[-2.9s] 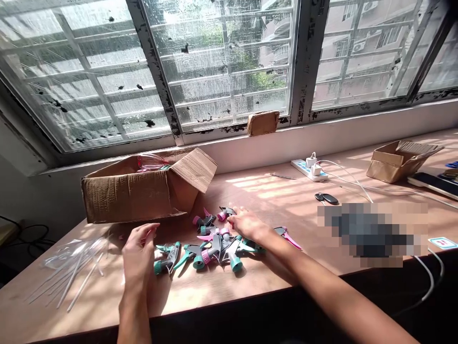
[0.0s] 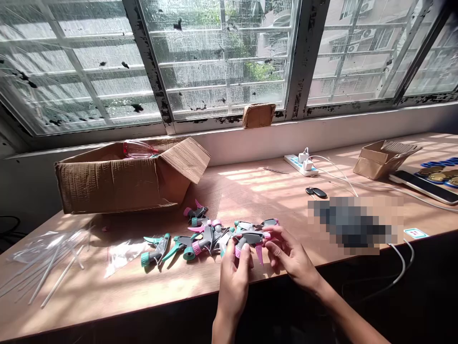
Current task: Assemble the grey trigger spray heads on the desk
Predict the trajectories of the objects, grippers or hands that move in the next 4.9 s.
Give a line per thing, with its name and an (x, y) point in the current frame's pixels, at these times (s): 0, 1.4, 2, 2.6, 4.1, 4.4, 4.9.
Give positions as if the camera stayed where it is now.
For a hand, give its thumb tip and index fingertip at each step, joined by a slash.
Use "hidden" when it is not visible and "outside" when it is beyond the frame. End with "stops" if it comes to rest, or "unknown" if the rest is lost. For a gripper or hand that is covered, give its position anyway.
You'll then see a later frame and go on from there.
small pink nozzle cap: (267, 236) hidden hidden hidden hidden (268, 248) (268, 247)
right hand: (267, 242)/(262, 236) (265, 244)/(270, 261) (267, 240)/(270, 265) (266, 245)/(270, 267) (265, 245)/(272, 269) (260, 251)/(266, 256) (259, 250)/(264, 253)

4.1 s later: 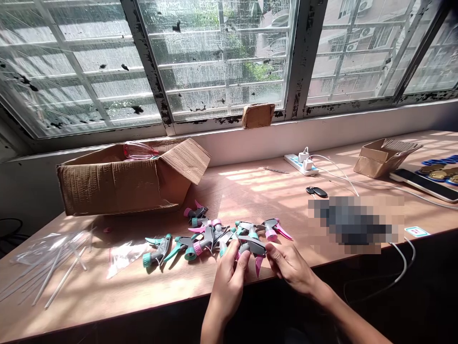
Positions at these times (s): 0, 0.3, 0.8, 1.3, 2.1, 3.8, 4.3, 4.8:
grey spray head with pink trigger: (252, 249) (251, 248) (251, 248) (250, 247) (252, 247) (224, 232) stops
left hand: (245, 253)/(246, 241) (245, 249)/(247, 242) (245, 249)/(247, 240) (243, 249)/(244, 237) (245, 250)/(248, 241) (220, 253)/(207, 233) (124, 214)/(120, 219) (145, 218)/(149, 221)
right hand: (265, 245)/(273, 269) (261, 251)/(267, 256) (260, 250)/(265, 253) (261, 251)/(262, 255) (262, 250)/(265, 255) (255, 257)/(262, 273) stops

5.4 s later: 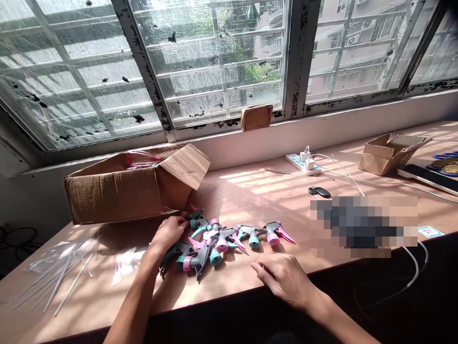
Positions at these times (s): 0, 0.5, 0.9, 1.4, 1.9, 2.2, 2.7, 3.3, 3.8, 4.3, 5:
grey spray head with pink trigger: (192, 214) (221, 223) (259, 238) (250, 243) (249, 243) (245, 246) (231, 253) (239, 249) (238, 250) (243, 250) (244, 250)
left hand: (189, 221)/(189, 226) (217, 230)/(220, 245) (253, 242)/(259, 247) (243, 245)/(247, 246) (241, 246)/(244, 247) (235, 246)/(239, 248) (230, 245)/(227, 242) (247, 244)/(236, 232) (248, 249)/(236, 232) (251, 250)/(240, 233) (251, 252)/(243, 235)
right hand: (257, 265)/(263, 279) (255, 264)/(256, 262) (260, 261)/(253, 255) (256, 260)/(251, 256) (264, 258)/(261, 251) (270, 253)/(269, 248) (266, 257)/(260, 253) (264, 258)/(263, 253) (260, 261)/(260, 255) (262, 259)/(265, 265) (264, 260)/(265, 266)

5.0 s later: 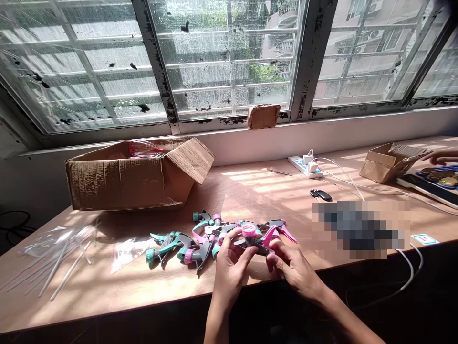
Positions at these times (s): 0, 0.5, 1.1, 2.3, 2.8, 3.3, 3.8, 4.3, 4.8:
grey spray head with pink trigger: (255, 242) (254, 241) (256, 241) (255, 242) (256, 243) (256, 243) (258, 246) (257, 245) (291, 217)
small pink nozzle cap: (271, 252) (269, 252) hidden (271, 253) (270, 254) hidden hidden hidden (304, 220)
left hand: (255, 246)/(247, 230) (255, 244)/(247, 230) (255, 245)/(249, 230) (253, 246)/(246, 228) (254, 246)/(244, 226) (255, 246)/(244, 223) (260, 253)/(252, 231) (256, 252)/(255, 233) (259, 248)/(264, 238)
right hand: (266, 255)/(267, 262) (264, 255)/(265, 256) (266, 253)/(270, 266) (265, 258)/(266, 264) (265, 259)/(269, 266) (266, 258)/(273, 276) (270, 255)/(275, 271) (271, 252)/(270, 267) (303, 224)/(300, 218)

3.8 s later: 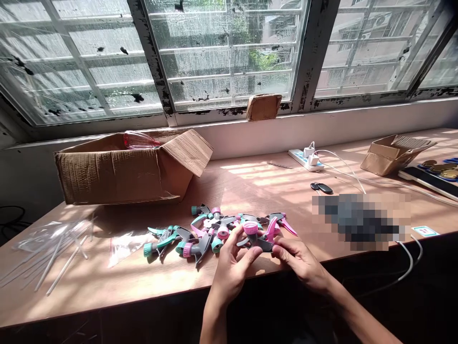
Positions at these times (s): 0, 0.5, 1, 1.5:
grey spray head with pink trigger: (258, 240) (257, 238) (291, 210) (287, 210)
left hand: (260, 247)/(252, 224) (256, 246)/(255, 227) (259, 242)/(264, 232) (262, 266)/(271, 252)
right hand: (270, 249)/(275, 264) (271, 246)/(270, 261) (303, 217)/(300, 211) (271, 256)/(259, 240)

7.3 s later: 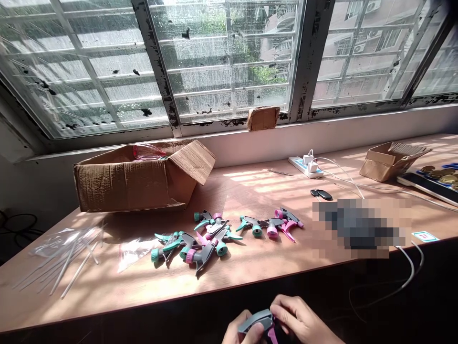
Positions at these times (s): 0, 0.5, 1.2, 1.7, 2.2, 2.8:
grey spray head with pink trigger: (259, 323) (258, 321) (251, 249) (243, 242) stops
grey spray head with pink trigger: (275, 226) (275, 226) (275, 226) (275, 226) (273, 266) (264, 267)
small pink nozzle cap: hidden (274, 310) (323, 240) (318, 232) (312, 223) (312, 223)
right hand: (269, 307)/(273, 324) (269, 311)/(269, 317) (321, 246)/(319, 240) (298, 223)/(296, 224) (286, 256)/(279, 263) (281, 269)/(282, 289)

